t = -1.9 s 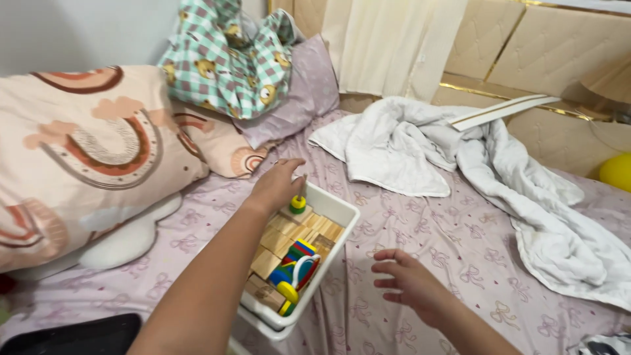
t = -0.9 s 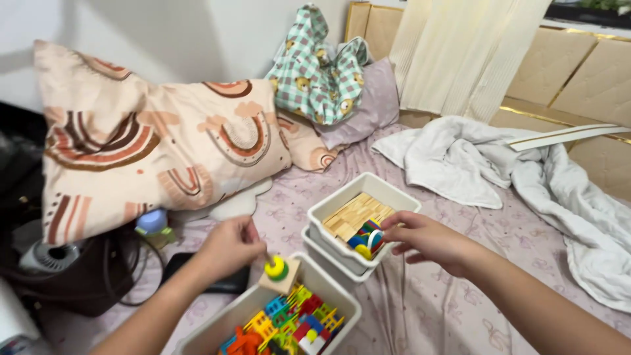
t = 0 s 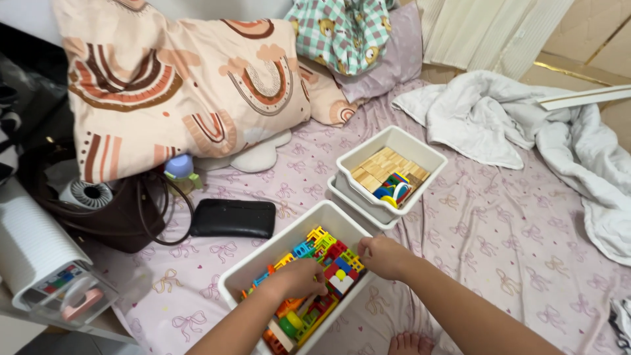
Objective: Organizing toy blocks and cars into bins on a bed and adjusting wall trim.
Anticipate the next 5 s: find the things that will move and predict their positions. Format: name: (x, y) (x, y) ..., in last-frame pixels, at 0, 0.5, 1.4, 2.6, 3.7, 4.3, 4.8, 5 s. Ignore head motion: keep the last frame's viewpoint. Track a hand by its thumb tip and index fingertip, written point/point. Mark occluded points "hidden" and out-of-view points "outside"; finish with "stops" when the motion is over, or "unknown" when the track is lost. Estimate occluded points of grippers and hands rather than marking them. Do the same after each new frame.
wooden peg stacker with yellow and green rings: (286, 328) (227, 276) stops
white bin of colorful plastic blocks: (299, 281) (311, 279) (303, 157) (397, 146) (371, 162) (291, 204) (241, 255) (242, 276)
white bin of wooden blocks: (390, 173) (390, 173) (390, 173) (390, 173) (390, 173) (294, 277) (250, 334) outside
white plastic bin: (363, 209) (363, 209) (363, 209) (363, 209) (378, 236) (293, 349) outside outside
left hand: (324, 294)/(318, 287) (284, 248)/(278, 235) (248, 116)/(234, 112) (328, 132)/(333, 139) (305, 201)/(304, 198) (223, 262)/(223, 254) (158, 303)/(165, 302) (144, 297)/(147, 297)
right hand: (366, 261)/(361, 256) (366, 270)/(373, 282) (367, 154)/(358, 158) (436, 152)/(444, 139) (449, 184)/(453, 180) (383, 236)/(389, 178) (350, 284)/(315, 230) (353, 273)/(321, 220)

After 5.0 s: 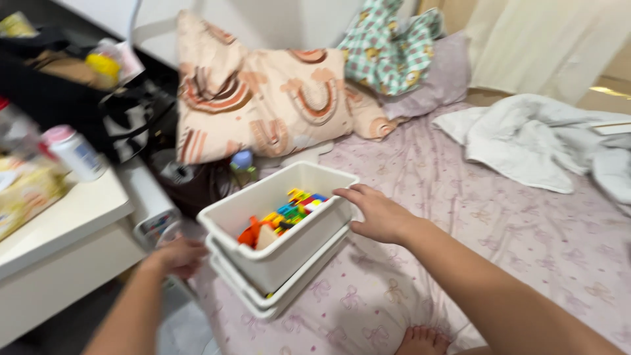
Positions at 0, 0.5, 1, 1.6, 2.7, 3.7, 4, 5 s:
white bin of colorful plastic blocks: (279, 225) (295, 198) hidden hidden hidden hidden hidden hidden
white bin of wooden blocks: (276, 284) (338, 232) hidden hidden hidden hidden hidden hidden
white blanket: (547, 143) (547, 143) (547, 143) (547, 143) (547, 143) outside outside outside
white trim strip with gold stripe: (611, 128) (611, 128) (611, 128) (611, 128) (611, 128) (611, 128) (611, 128) outside
left hand: (207, 250)/(208, 252) (321, 140)/(320, 137) (578, 196)/(572, 194) outside (601, 179)/(598, 181) outside outside (595, 156)/(590, 153)
right hand: (355, 228)/(336, 190) (557, 165)/(542, 146) outside outside outside outside outside outside

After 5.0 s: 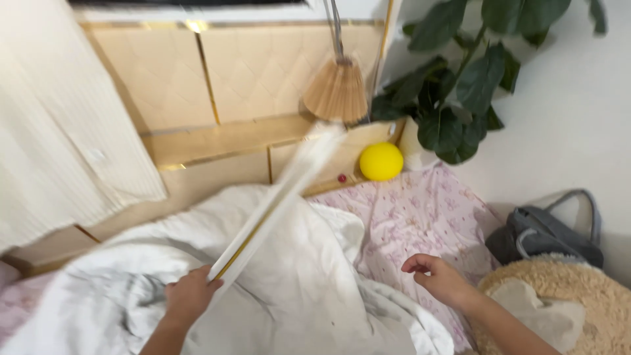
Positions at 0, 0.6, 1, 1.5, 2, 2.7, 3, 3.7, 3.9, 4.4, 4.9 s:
white trim strip with gold stripe: (274, 205) (205, 190) (203, 157) (236, 50) (266, 31) outside outside (213, 16) (216, 23) (219, 17) (219, 24)
left hand: (220, 282)/(212, 271) (124, 221)/(118, 206) (82, 182)/(93, 154) (134, 77)/(133, 64) (133, 55)/(127, 45) (133, 9)/(127, 5) (122, 6)/(117, 7) (120, 23)/(108, 20) (120, 29)/(108, 28) (122, 26)/(108, 22) (250, 35)/(249, 34)
right hand: (416, 276)/(406, 270) (346, 212)/(332, 131) (376, 131)/(369, 115) (356, 55)/(357, 66) (388, 51)/(389, 47) (356, 23)/(358, 21) (335, 18)/(336, 15) (322, 19)/(322, 17) (321, 23)/(321, 20) (322, 22)/(326, 17) (275, 45)/(289, 52)

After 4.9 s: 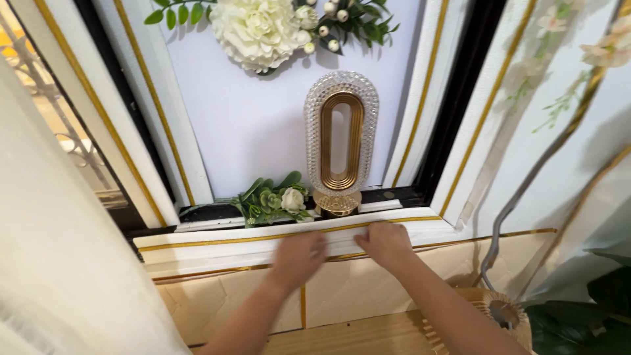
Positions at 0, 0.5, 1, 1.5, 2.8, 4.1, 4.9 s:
white trim strip with gold stripe: (288, 237) (301, 236) (302, 232) (291, 239) (284, 124) stops
lamp with pleated tan shade: (483, 322) (483, 322) (483, 322) (483, 322) (471, 333) (480, 285) (480, 285)
left hand: (325, 249)/(324, 243) (260, 247)/(258, 250) (187, 250)/(179, 253) (172, 256)/(171, 257) (268, 295)/(264, 289) outside outside
right hand: (355, 241)/(372, 247) (356, 237)/(376, 240) (369, 233)/(383, 236) (397, 236)/(410, 241) (482, 322)/(474, 305) outside outside

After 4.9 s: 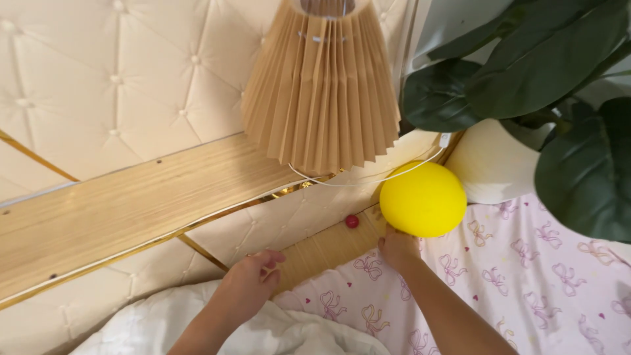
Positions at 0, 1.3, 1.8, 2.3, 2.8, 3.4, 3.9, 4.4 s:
yellow balloon: (423, 199) (325, 275) (294, 275) (304, 264) (302, 267) (242, 298) hidden hidden
small red ball: (352, 221) (352, 221) (352, 221) hidden hidden (396, 218) outside hidden
wooden peg board: hidden (391, 201) (391, 201) (391, 201) (390, 203) (362, 221) outside hidden
left hand: (277, 273)/(281, 258) (333, 310)/(294, 210) (313, 275)/(278, 227) (314, 257)/(280, 223) (313, 253)/(280, 221) (229, 277)/(207, 244) unknown
right hand: (380, 238)/(383, 233) (366, 230)/(353, 229) (361, 230)/(361, 217) (358, 222)/(360, 212) (396, 230)/(400, 225) (394, 217)/(393, 216) outside unknown

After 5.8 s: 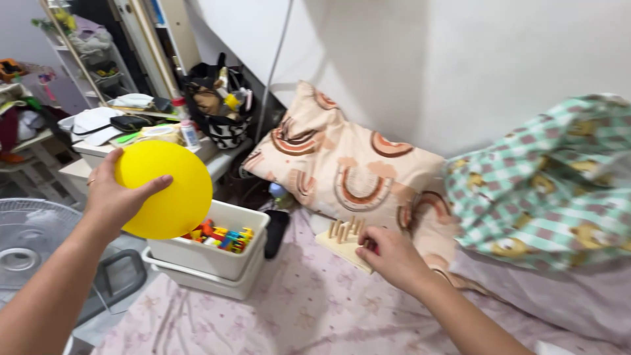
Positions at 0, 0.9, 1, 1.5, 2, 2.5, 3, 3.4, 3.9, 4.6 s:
yellow balloon: (163, 189) (129, 174) (130, 174) (147, 166) (113, 166) (106, 227) hidden hidden hidden hidden
small red ball: (368, 244) hidden hidden hidden (259, 234) (259, 234) hidden hidden hidden hidden
wooden peg board: (345, 242) (204, 220) (201, 219) (214, 226) stops
left hand: (166, 184)/(120, 153) (117, 170)/(89, 165) (119, 169)/(90, 163) (142, 162)/(114, 150) (91, 171)/(78, 183) (153, 187)/(144, 183) (322, 182)/(323, 181) (420, 219)/(418, 213) (310, 196)/(307, 192) (283, 196)/(273, 199)
right hand: (358, 252)/(364, 247) (206, 218)/(210, 213) (202, 221)/(206, 217) (229, 212)/(233, 210) (247, 216)/(248, 205) (273, 228)/(273, 217) (448, 287)/(449, 281) outside (457, 280)/(463, 276) (395, 238)/(403, 230)

